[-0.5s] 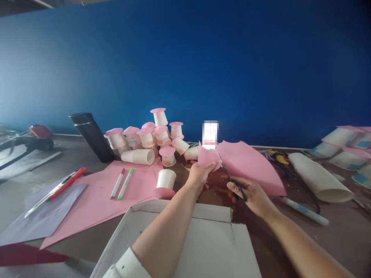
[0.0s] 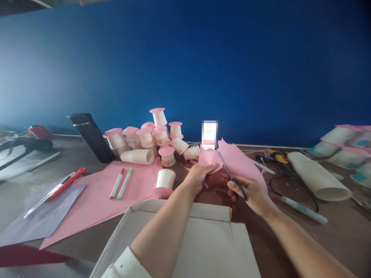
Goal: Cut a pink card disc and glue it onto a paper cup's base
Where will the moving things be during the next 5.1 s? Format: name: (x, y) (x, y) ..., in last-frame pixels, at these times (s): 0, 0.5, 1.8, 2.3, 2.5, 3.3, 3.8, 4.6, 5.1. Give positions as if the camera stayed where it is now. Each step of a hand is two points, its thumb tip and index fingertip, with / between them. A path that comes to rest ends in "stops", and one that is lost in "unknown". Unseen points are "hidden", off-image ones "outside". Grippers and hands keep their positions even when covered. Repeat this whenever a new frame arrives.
pink card sheet with scalloped edge: (243, 166) (245, 158) (249, 161) (249, 158) (250, 158) (253, 157) (251, 159) (254, 158) (254, 157)
right hand: (226, 181)/(222, 180) (226, 181)/(223, 184) (227, 181)/(223, 178) (227, 181)/(224, 180) (227, 181)/(224, 181) (227, 180)/(226, 183) (227, 181)/(227, 186) (227, 180)/(226, 183) (226, 180)/(222, 177)

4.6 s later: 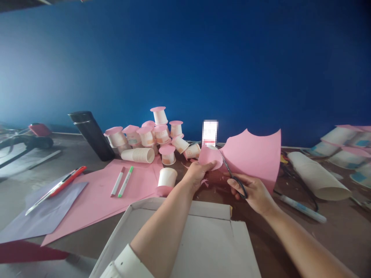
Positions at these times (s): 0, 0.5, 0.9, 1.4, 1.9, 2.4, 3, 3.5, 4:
right hand: (228, 179)/(226, 182) (227, 179)/(223, 175) (226, 179)/(223, 177) (224, 181)/(220, 180) (226, 180)/(221, 177) stops

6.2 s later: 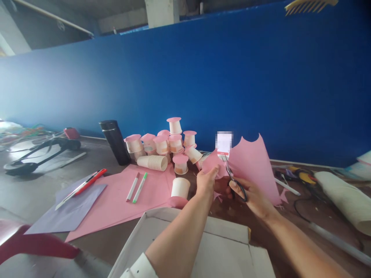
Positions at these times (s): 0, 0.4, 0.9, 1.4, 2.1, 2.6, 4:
black-handled scissors: (232, 178) (234, 180) (234, 181) (233, 181) (241, 182) (233, 184) (234, 184)
pink card sheet with scalloped edge: hidden (255, 168) (257, 169) (256, 174) (268, 185) stops
right hand: (228, 183)/(225, 187) (232, 184)/(224, 183) (231, 185)/(225, 185) (229, 184)/(224, 181) (235, 183)/(230, 180) (232, 187)/(222, 181) (231, 185)/(224, 183)

